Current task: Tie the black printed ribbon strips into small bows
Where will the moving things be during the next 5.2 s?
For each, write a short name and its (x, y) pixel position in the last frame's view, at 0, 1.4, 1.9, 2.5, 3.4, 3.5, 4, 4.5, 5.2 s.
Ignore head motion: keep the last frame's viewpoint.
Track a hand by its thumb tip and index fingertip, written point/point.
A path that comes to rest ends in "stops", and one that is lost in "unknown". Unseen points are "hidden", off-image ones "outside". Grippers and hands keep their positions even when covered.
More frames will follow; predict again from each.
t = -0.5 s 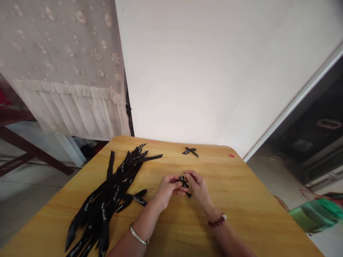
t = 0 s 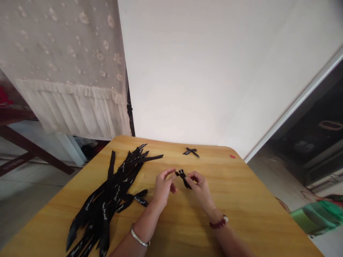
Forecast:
black printed ribbon bow: (183, 177) (177, 178) (180, 181) (182, 180) (184, 179) (184, 180) (182, 178) (179, 177) (187, 190)
left hand: (176, 174)/(175, 169) (177, 174)/(172, 173) (182, 175)/(180, 176) (182, 176)/(178, 175) (182, 179)/(180, 175) (186, 183)/(184, 179) (182, 178)/(178, 180) (180, 177)/(176, 177) (188, 188)/(187, 192)
right hand: (185, 177)/(187, 181) (183, 183)/(181, 182) (184, 180)/(185, 183) (186, 177)/(189, 182) (187, 176)/(187, 179) (186, 177)/(186, 180) (189, 174)/(187, 180) (181, 183)/(182, 188) (182, 181)/(184, 184)

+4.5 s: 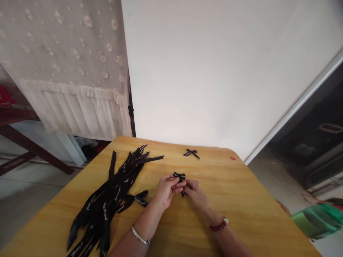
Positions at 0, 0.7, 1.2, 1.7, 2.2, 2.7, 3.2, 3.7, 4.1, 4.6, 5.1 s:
black printed ribbon bow: (180, 178) (187, 192) (182, 183) (181, 184) (183, 182) (187, 182) (186, 182) (183, 177) (189, 179) (189, 187) (183, 181)
left hand: (181, 178)/(177, 178) (189, 190)/(188, 193) (184, 178)/(182, 180) (180, 174)/(179, 181) (186, 186)/(182, 181) (184, 182)/(180, 183) (188, 184)/(187, 185) (183, 178)/(180, 183) (182, 177)/(183, 179) (180, 184)/(184, 185) (179, 176)/(179, 173)
right hand: (182, 184)/(183, 189) (183, 182)/(185, 185) (184, 180)/(187, 186) (184, 178)/(187, 185) (187, 178)/(187, 183) (188, 177)/(191, 181) (186, 178)/(189, 182) (183, 181)/(184, 177) (190, 176)/(192, 181) (186, 180)/(188, 185) (190, 180)/(188, 181)

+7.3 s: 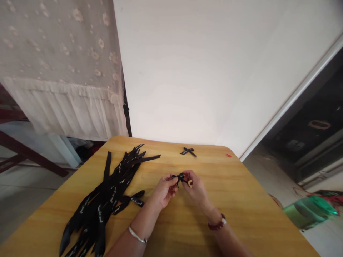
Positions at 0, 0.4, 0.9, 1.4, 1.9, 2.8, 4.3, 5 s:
right hand: (185, 182)/(183, 175) (184, 181)/(183, 172) (182, 178)/(181, 185) (185, 177)/(185, 182) (187, 175)/(185, 176) (180, 180)/(184, 182) (185, 176)/(187, 180) (187, 173)/(184, 179)

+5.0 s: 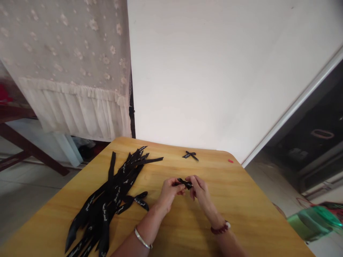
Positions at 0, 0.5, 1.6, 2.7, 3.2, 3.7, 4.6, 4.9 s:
black printed ribbon bow: (185, 183) (180, 182) (186, 180) (184, 187) (184, 189) (183, 190) (183, 184) (180, 184)
left hand: (186, 185)/(185, 185) (182, 182)/(180, 183) (176, 175)/(178, 178) (184, 184)/(187, 190) (185, 188)/(187, 192) (186, 189)/(185, 189) (173, 175)/(173, 171) (187, 187)/(185, 186)
right hand: (191, 176)/(187, 183) (186, 181)/(185, 181) (189, 178)/(187, 184) (191, 183)/(192, 188) (190, 184)/(191, 189) (188, 186)/(189, 188) (188, 182)/(191, 186) (185, 182)/(188, 188)

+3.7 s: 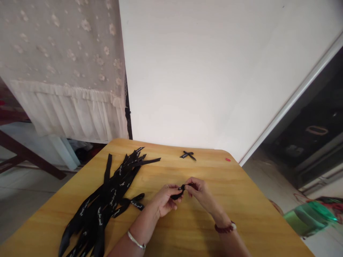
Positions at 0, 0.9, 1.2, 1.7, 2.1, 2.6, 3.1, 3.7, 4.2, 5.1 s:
black printed ribbon bow: (180, 191) (180, 184) (177, 185) (179, 183) (179, 183) (178, 182) (176, 184) (177, 186) (179, 183) (184, 194)
left hand: (183, 190)/(182, 190) (170, 175)/(170, 172) (184, 187)/(182, 186) (182, 185)/(180, 180) (182, 184)/(178, 185) (177, 179)/(171, 180) (176, 181)/(170, 180) (177, 179)/(178, 183) (182, 185)/(178, 184) (185, 191)/(186, 194)
right hand: (184, 186)/(186, 188) (185, 182)/(188, 186) (182, 183)/(185, 189) (181, 184)/(185, 189) (180, 184)/(184, 187) (182, 184)/(184, 189) (181, 185)/(181, 188) (180, 182)/(184, 187) (184, 179)/(186, 186) (181, 185)/(182, 189)

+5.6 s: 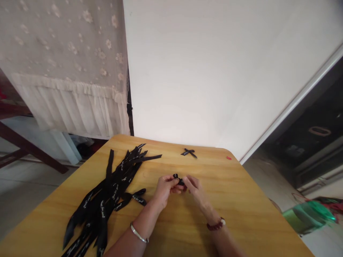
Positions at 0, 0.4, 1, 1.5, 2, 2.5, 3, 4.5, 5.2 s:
left hand: (181, 179)/(180, 181) (178, 174)/(177, 179) (180, 177)/(178, 180) (180, 177)/(177, 174) (179, 176)/(177, 180) (184, 184)/(181, 183) (182, 181)/(178, 180) (181, 179)/(182, 176) (184, 185)/(181, 180)
right hand: (185, 177)/(186, 188) (182, 181)/(186, 188) (184, 178)/(187, 186) (184, 179)/(185, 183) (180, 180)/(182, 184) (182, 178)/(184, 182) (185, 176)/(185, 182) (190, 175)/(182, 181) (183, 178)/(185, 184)

